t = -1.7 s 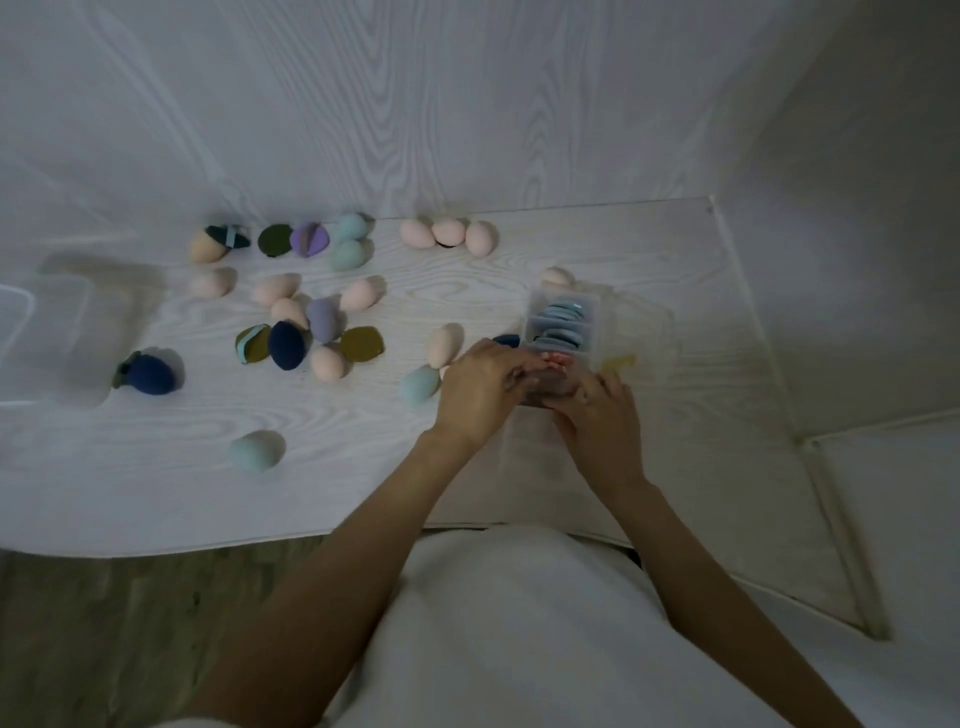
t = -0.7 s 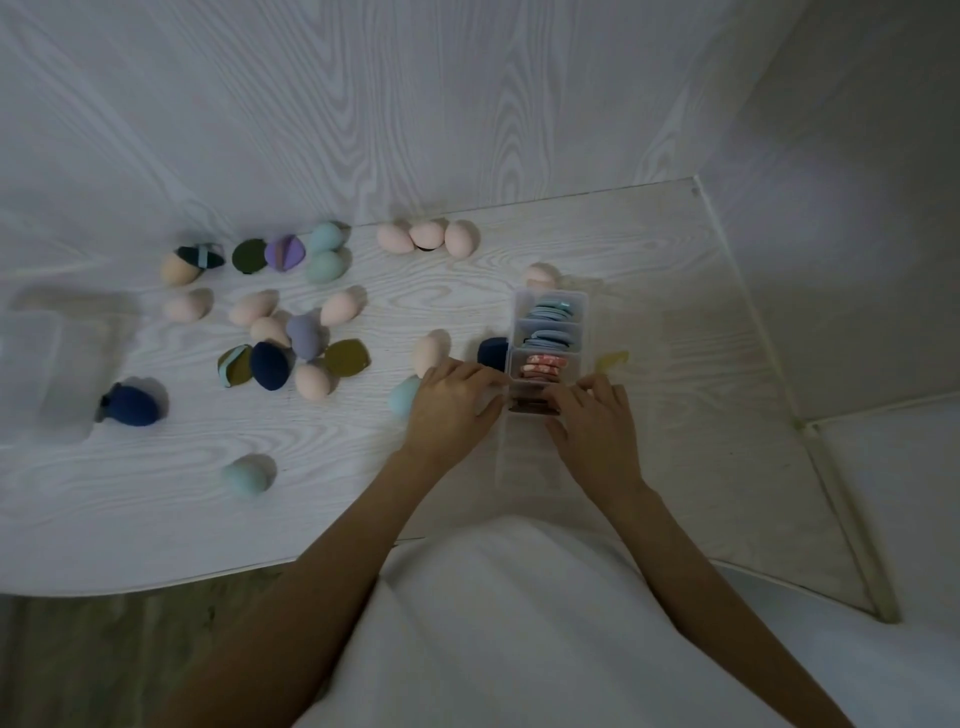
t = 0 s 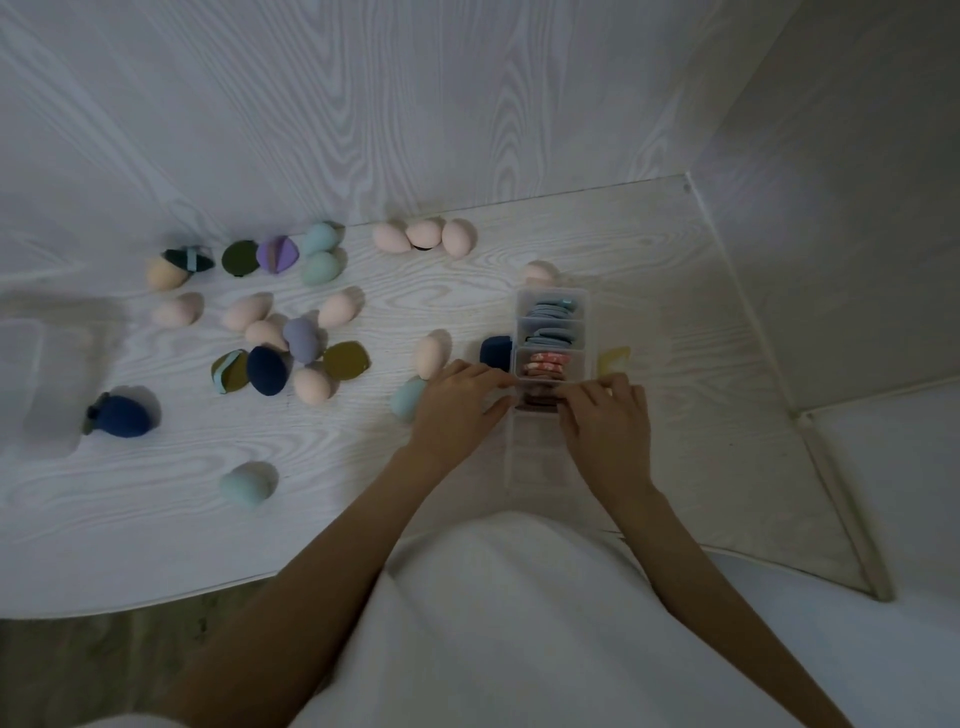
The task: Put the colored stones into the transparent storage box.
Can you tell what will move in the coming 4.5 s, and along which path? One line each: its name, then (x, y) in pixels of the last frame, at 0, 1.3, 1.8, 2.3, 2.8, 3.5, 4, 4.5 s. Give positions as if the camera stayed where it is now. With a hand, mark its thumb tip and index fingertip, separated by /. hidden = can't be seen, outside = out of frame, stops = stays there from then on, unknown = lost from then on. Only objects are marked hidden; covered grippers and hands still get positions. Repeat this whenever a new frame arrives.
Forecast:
olive puff with light blue ribbon: (230, 371) (230, 371) (235, 370) (249, 360) (551, 438) (543, 432) stops
olive powder puff: (345, 360) hidden (339, 361) (387, 362) (601, 421) (553, 428) (541, 438) hidden
left hand: (509, 394)/(509, 384) (192, 408)/(187, 392) (228, 376)/(216, 360) (240, 369)/(224, 362) (548, 447)/(554, 438) (533, 459)/(551, 452) (456, 408)/(460, 402) (267, 305)/(276, 295)
right hand: (569, 403)/(566, 397) (310, 374)/(299, 371) (344, 358)/(350, 337) (404, 363)/(407, 352) (618, 428)/(626, 415) (565, 438)/(568, 440) (540, 447)/(541, 439) (484, 361)/(488, 361)

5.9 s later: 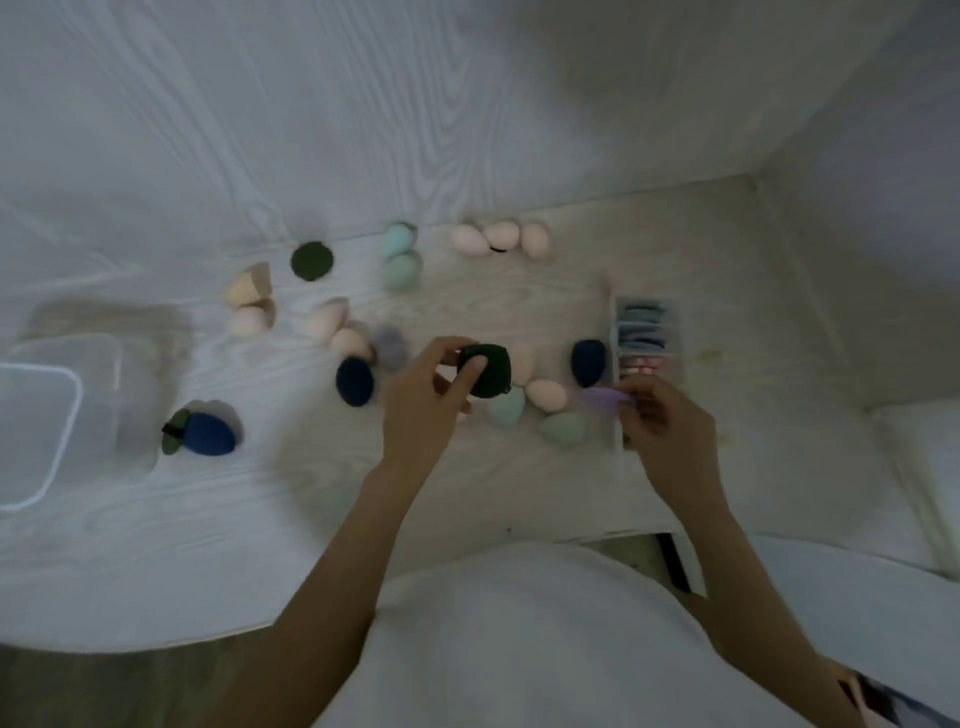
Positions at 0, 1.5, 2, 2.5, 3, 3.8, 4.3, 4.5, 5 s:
dark teal puff with light blue ribbon: (485, 369) (646, 482) (656, 483) stops
purple powder puff: (605, 396) (706, 430) (715, 444) (710, 428) (646, 434) hidden hidden hidden hidden
dark green powder puff: (312, 260) (312, 260) (312, 260) (312, 260) (312, 260) (312, 260) (312, 260) (312, 260) (322, 279)
green puff with black ribbon: (174, 431) (174, 431) (174, 431) (174, 431) (174, 431) (174, 431) (174, 431) (191, 420) (236, 390)
blue egg-shaped sponge: (209, 434) (209, 434) (209, 434) (209, 434) (209, 434) (209, 434) (216, 437) (217, 428) (269, 390)
left hand: (476, 357)/(472, 345) (651, 488)/(655, 476) (667, 498)/(651, 483) (665, 456)/(645, 432) (643, 467)/(650, 444) (525, 431)/(527, 412) (227, 444)/(207, 413) (222, 417)/(184, 404) (256, 369)/(262, 338)
right hand: (622, 407)/(613, 389) (729, 434)/(723, 420) (740, 450)/(734, 433) (735, 438)/(731, 421) (659, 439)/(664, 439) (633, 413)/(622, 404) (346, 347)/(327, 334) (320, 297)/(300, 271) (336, 280)/(326, 270)

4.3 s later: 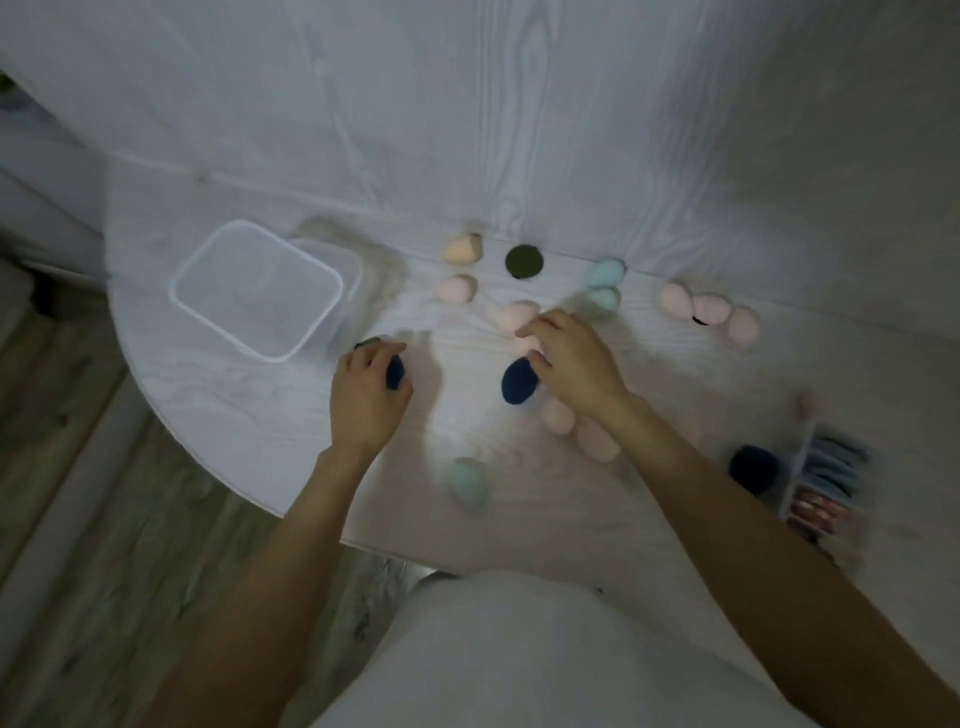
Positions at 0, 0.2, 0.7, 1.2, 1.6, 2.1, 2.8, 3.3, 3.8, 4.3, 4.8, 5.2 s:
clear compartment box with yellow handle: (818, 522) (818, 522) (818, 522) (818, 522) (818, 522) (818, 522) (818, 522) (818, 522) (818, 522) (827, 529) (828, 541) (934, 588)
dark green powder puff: (523, 261) (523, 261) (523, 280) (594, 347) (770, 531) (903, 653) (869, 630) (772, 601) (759, 589) (795, 615) (795, 615) hidden
green puff with black ribbon: (365, 345) (382, 344) (431, 341) (487, 337) (640, 490) (802, 617) (786, 621) (762, 607) (758, 601) (795, 627) (795, 627) hidden
blue egg-shaped sponge: (390, 371) (388, 361) (440, 349) (474, 380) stops
left hand: (401, 382)/(398, 349) (404, 358)/(380, 334) (449, 332)/(466, 309) (487, 336)/(491, 321) (649, 496)/(646, 473) (806, 624)/(818, 607) (800, 637)/(778, 610) (759, 639)/(767, 615) (754, 638)/(771, 618) (802, 584)/(782, 519) (791, 590)/(796, 533) (903, 606)/(887, 585)
right hand: (534, 348)/(522, 329) (523, 295)/(515, 266) (536, 285)/(530, 273) (605, 347)/(606, 342) (797, 550)/(794, 533) (947, 690)/(944, 671) (911, 668)/(914, 655) (801, 628)/(806, 621) (794, 621)/(808, 623) (931, 643)/(946, 619) outside outside

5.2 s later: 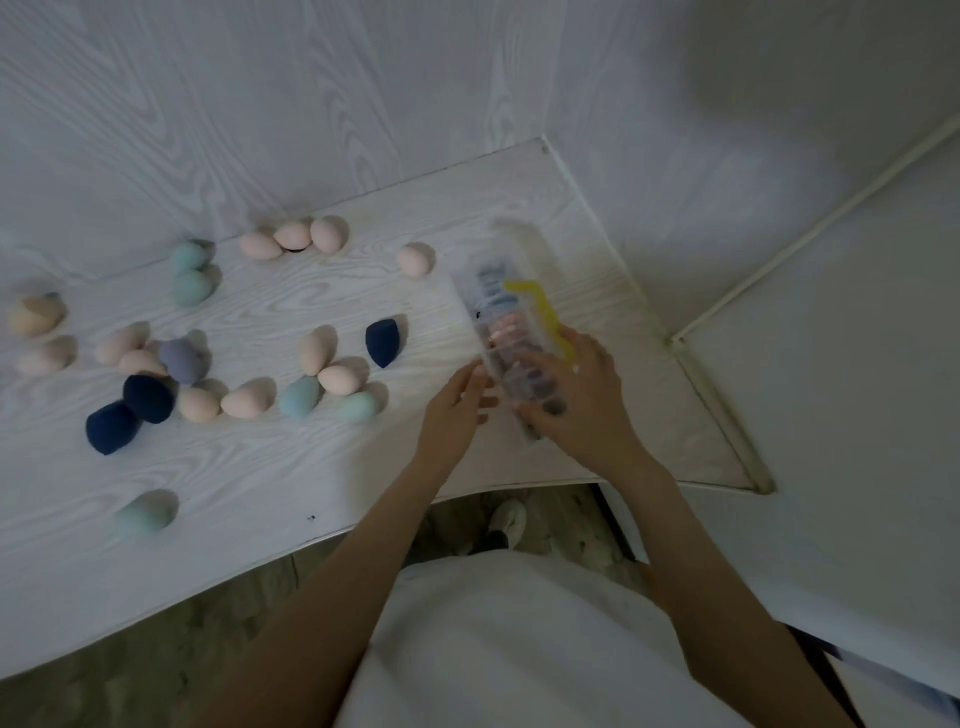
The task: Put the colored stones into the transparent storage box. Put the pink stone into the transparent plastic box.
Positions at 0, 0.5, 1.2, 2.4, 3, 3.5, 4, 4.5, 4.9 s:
transparent plastic tub: outside outside outside outside (43, 430) (122, 456) (82, 450) (77, 414) (62, 414)
clear lid with white rim: outside outside outside outside outside (77, 467) (22, 465) outside outside
left hand: (479, 368)/(484, 359) (495, 342)/(457, 304) (492, 351)/(461, 331) outside outside outside (42, 521)/outside outside outside
right hand: (510, 391)/(520, 342) (502, 420)/(508, 364) (545, 418)/(538, 345) outside outside (20, 465)/(40, 468) outside (31, 479)/(43, 479) (45, 478)/(34, 472)

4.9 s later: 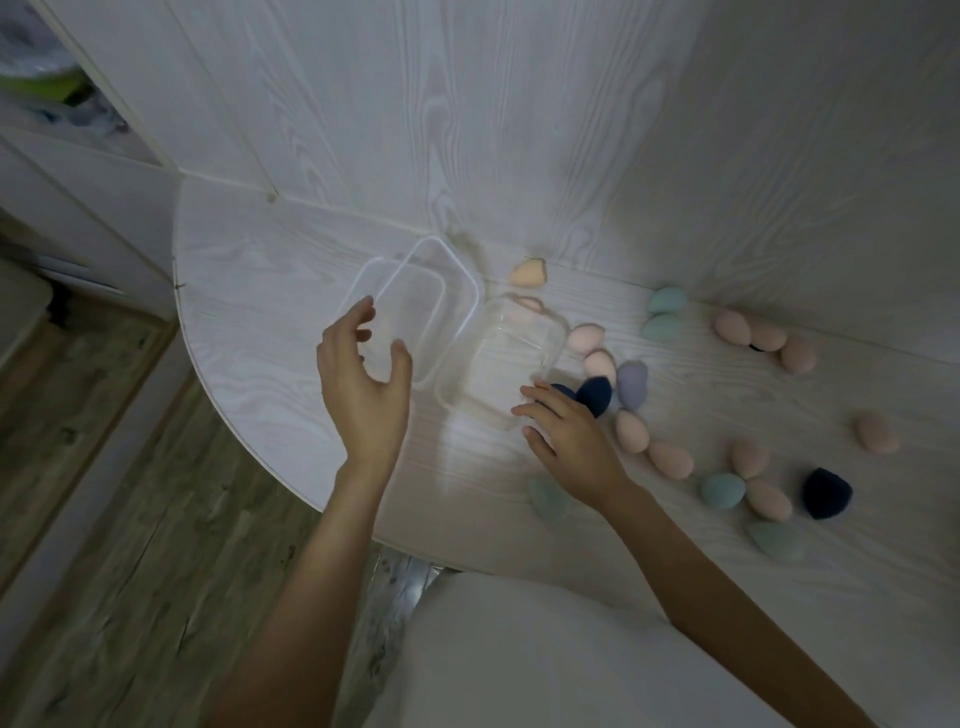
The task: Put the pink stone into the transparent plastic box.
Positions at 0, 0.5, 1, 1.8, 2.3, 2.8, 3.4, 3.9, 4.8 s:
pink egg-shaped sponge: (600, 366) (600, 366) (607, 365) (493, 382) (499, 397) (491, 410) (493, 414) (486, 417) (494, 412)
pink egg-shaped sponge: (670, 458) (670, 458) (675, 436) (596, 371) (532, 356) (529, 360) (530, 360) (494, 376) (504, 388)
left hand: (399, 344)/(368, 302) (606, 448)/(612, 414) (610, 370)/(601, 344) (504, 398)/(501, 371) (499, 409)/(499, 379) (502, 407)/(497, 392) (510, 411)/(502, 410) (501, 422)/(483, 396) (519, 420)/(493, 379)
right hand: (529, 426)/(516, 411) (670, 458)/(662, 440) (671, 450)/(675, 415) (591, 377)/(605, 360) (523, 360)/(537, 344) (517, 364)/(532, 351) (518, 364)/(533, 351) (493, 374)/(486, 364) (582, 335)/(586, 315)

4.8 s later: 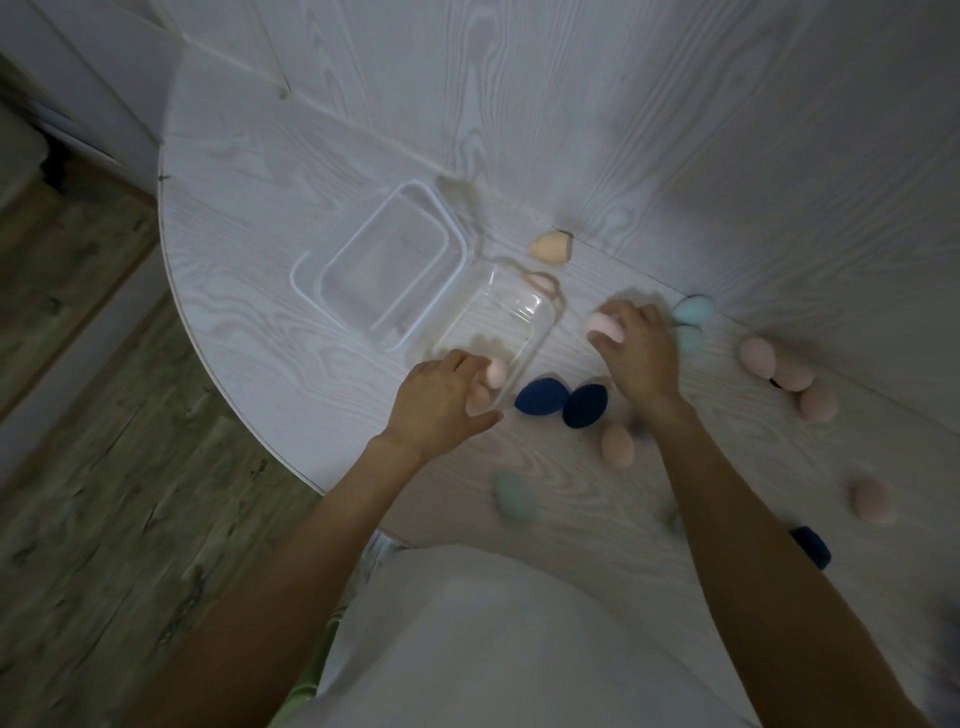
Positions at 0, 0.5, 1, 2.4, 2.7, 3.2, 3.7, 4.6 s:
pink egg-shaped sponge: (478, 395) (481, 395) (496, 380) (496, 373) stops
pink egg-shaped sponge: (495, 372) (496, 370) (504, 362) (509, 348) stops
pink egg-shaped sponge: (605, 327) (507, 341) (512, 346) (516, 332) (520, 329) (523, 331) stops
orange makeup sponge: (550, 246) (550, 246) (550, 246) (550, 246) (550, 246) (550, 246) (550, 250) (509, 315)
left hand: (503, 411)/(485, 359) (498, 407)/(483, 359) (514, 404)/(501, 323) (501, 388)/(499, 331) (502, 388)/(500, 332) (504, 386)/(506, 329) (502, 384)/(499, 327) (503, 385)/(504, 338)
right hand: (593, 332)/(604, 310) (505, 331)/(510, 324) (501, 342)/(519, 338) (527, 316)/(518, 315) (523, 312)/(522, 310) (517, 309)/(531, 320) (562, 256)/(557, 239) (535, 315)/(521, 316)

